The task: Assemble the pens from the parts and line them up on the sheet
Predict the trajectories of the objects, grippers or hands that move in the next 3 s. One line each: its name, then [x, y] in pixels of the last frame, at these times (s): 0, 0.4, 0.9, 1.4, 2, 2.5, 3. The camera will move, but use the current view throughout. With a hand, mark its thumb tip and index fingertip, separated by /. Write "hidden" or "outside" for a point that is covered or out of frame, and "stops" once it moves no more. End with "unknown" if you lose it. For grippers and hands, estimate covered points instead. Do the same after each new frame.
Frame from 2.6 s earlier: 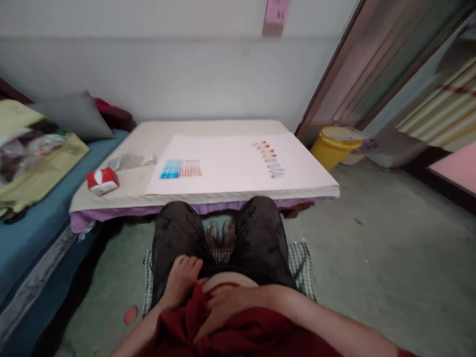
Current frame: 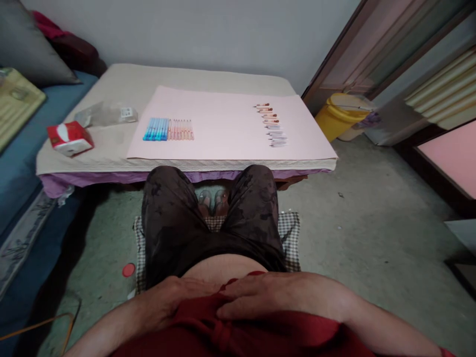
left hand: [206, 320]/[235, 301] [205, 312]/[231, 292] [167, 218]/[171, 214] [189, 246]/[195, 242] [182, 249]/[184, 256] unknown
right hand: [256, 328]/[217, 324] [255, 323]/[215, 321] [261, 204]/[258, 194] [251, 238]/[245, 233] [254, 240]/[250, 236] [256, 240]/[251, 234] [257, 206]/[255, 199]

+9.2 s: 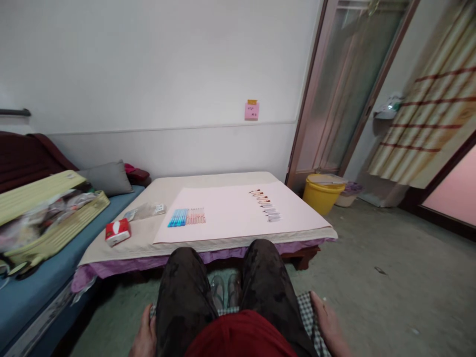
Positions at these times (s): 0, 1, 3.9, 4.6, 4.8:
white pen refill: hidden hidden [239, 213] [236, 211] [230, 208]
right hand: [313, 300]/[306, 300] [312, 293]/[305, 299] [246, 216]/[244, 216] [238, 216]/[240, 218] [233, 213]/[236, 215]

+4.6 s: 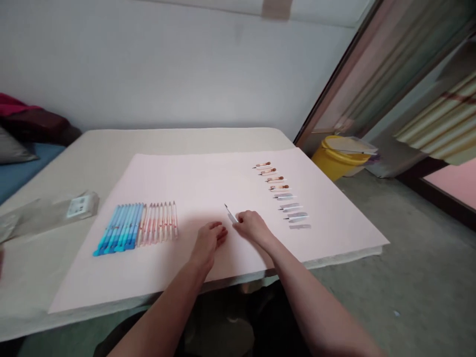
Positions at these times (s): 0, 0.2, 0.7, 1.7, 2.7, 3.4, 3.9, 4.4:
white pen refill: [231, 214] [222, 214] [222, 210] [221, 221] [224, 222] [216, 218] [219, 221] [216, 219]
pale lilac pen tip section: hidden hidden hidden [200, 213] [213, 217] [202, 214] [204, 216] [199, 214]
pale lilac pen barrel: [300, 227] [300, 227] [300, 227] [300, 227] [300, 227] [295, 229] [254, 220] [241, 224]
left hand: [225, 225]/[223, 222] [224, 222]/[225, 222] [212, 216]/[212, 217] [201, 209]/[201, 211] [221, 217]/[218, 218] [208, 214]/[206, 215] [211, 216]/[209, 216] [207, 213]/[204, 214]
right hand: [236, 224]/[239, 227] [228, 226]/[234, 232] [230, 221]/[233, 230] [231, 227]/[236, 235] [232, 223]/[238, 227] [306, 234]/[300, 229] [259, 228]/[260, 228] [246, 228]/[247, 230]

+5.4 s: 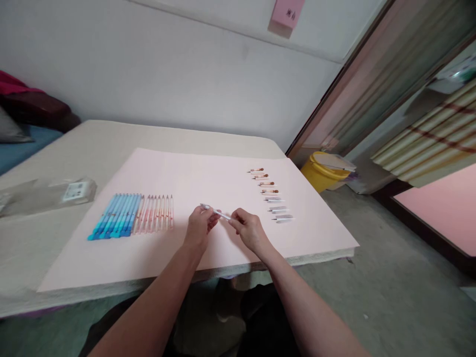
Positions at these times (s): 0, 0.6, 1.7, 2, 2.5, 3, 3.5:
left hand: [215, 207]/[212, 209] [214, 207]/[211, 209] [210, 205]/[206, 203] [209, 204]/[206, 202] [209, 205]/[203, 203] [210, 205]/[204, 201] [212, 205]/[204, 198]

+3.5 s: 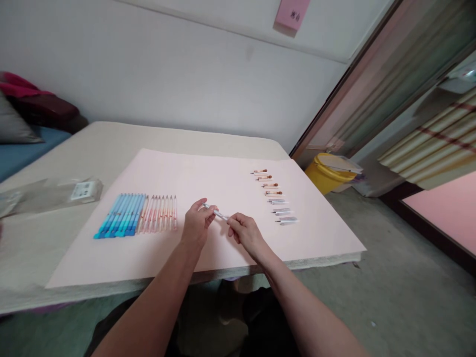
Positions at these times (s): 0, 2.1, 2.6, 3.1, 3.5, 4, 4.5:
pale lilac pen tip section: [209, 207] hidden [178, 201] stops
pale lilac pen barrel: [223, 217] hidden [180, 219] stops
white refill with lilac pen tip: [286, 221] [286, 221] [286, 221] [286, 221] [286, 221] [281, 222] [230, 213]
left hand: [215, 206]/[208, 199] [222, 219]/[228, 221] unknown

